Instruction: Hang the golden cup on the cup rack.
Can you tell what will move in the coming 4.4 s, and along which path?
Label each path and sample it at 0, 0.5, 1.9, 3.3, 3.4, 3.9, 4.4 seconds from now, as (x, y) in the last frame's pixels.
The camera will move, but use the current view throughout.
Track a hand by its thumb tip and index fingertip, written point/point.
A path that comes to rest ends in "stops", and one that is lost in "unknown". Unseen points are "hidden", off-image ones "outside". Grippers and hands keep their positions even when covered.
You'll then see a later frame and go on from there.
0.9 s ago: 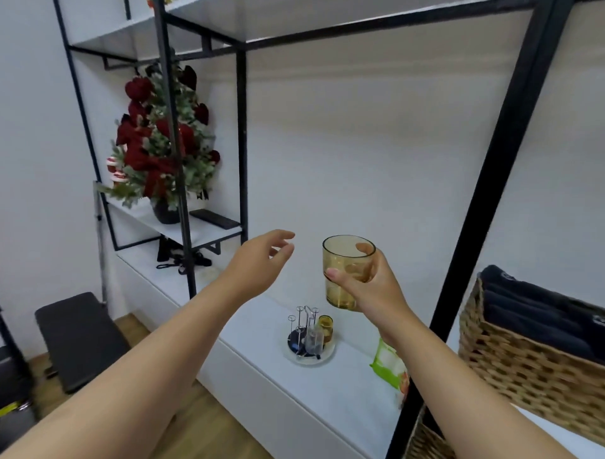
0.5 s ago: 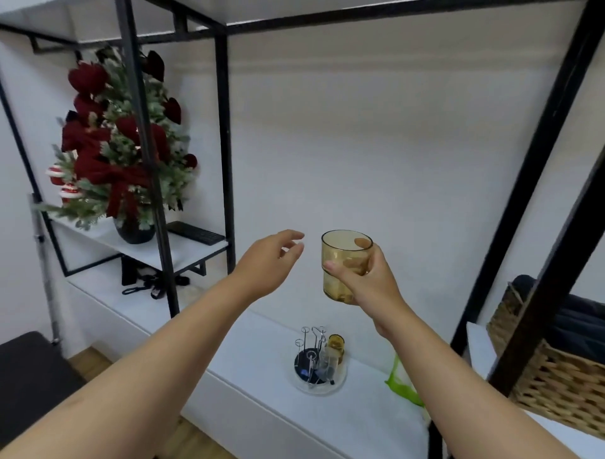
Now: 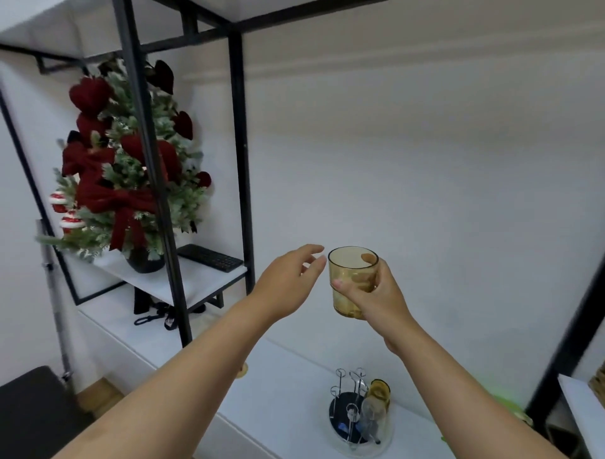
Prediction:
translucent golden cup: (353, 281) (329, 264) (358, 397) (346, 411) (346, 412) (344, 411) (341, 409)
left hand: (322, 256)/(323, 247) (348, 258)/(336, 231) (332, 392)/(340, 382) stops
right hand: (334, 281)/(357, 257) (314, 270)/(328, 246) (351, 395)/(367, 383) (339, 410)/(351, 393) (339, 411)/(350, 393) (338, 410)/(351, 389) (341, 417)/(357, 396)

